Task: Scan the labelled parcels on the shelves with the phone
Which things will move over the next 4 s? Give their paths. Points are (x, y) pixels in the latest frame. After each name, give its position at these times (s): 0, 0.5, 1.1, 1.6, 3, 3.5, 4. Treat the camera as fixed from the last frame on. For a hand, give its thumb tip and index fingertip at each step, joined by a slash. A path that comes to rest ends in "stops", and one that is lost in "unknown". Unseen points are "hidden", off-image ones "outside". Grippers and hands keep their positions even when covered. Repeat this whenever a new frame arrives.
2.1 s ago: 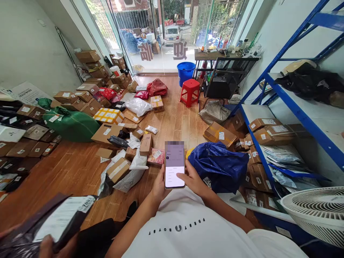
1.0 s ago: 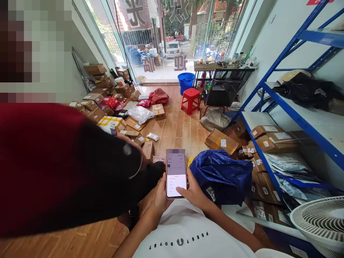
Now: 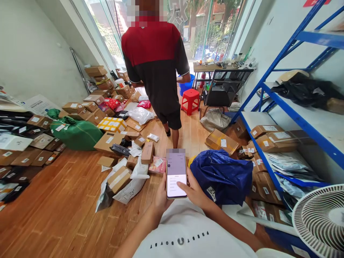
right hand: (176, 184)/(178, 167) (175, 189)/(177, 168) (178, 179)/(177, 167) (176, 179)/(177, 164) (183, 177)/(176, 162) (186, 192)/(178, 171) (178, 178)/(177, 164)

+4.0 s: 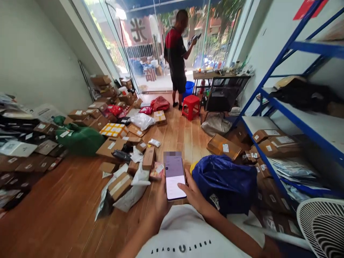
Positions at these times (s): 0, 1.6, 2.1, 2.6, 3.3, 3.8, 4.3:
smartphone: (175, 176) (177, 179) (177, 178) (180, 177) (178, 176) (176, 175) (165, 174)
left hand: (166, 176)/(173, 170) (168, 178)/(177, 176) (170, 177)/(178, 176) (171, 179)/(178, 174) (168, 175)/(179, 175) (167, 173)/(177, 172) (159, 177)/(165, 169)
right hand: (178, 183)/(177, 169) (177, 193)/(178, 173) (175, 184)/(178, 173) (174, 183)/(178, 172) (183, 182)/(177, 170) (183, 182)/(180, 167) (170, 173)/(162, 153)

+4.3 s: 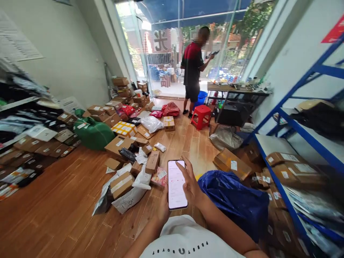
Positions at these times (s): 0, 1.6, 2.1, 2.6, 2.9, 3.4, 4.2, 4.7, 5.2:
smartphone: (177, 184) outside outside outside outside outside outside hidden hidden
right hand: (184, 186)/(177, 164) outside outside outside outside outside outside unknown

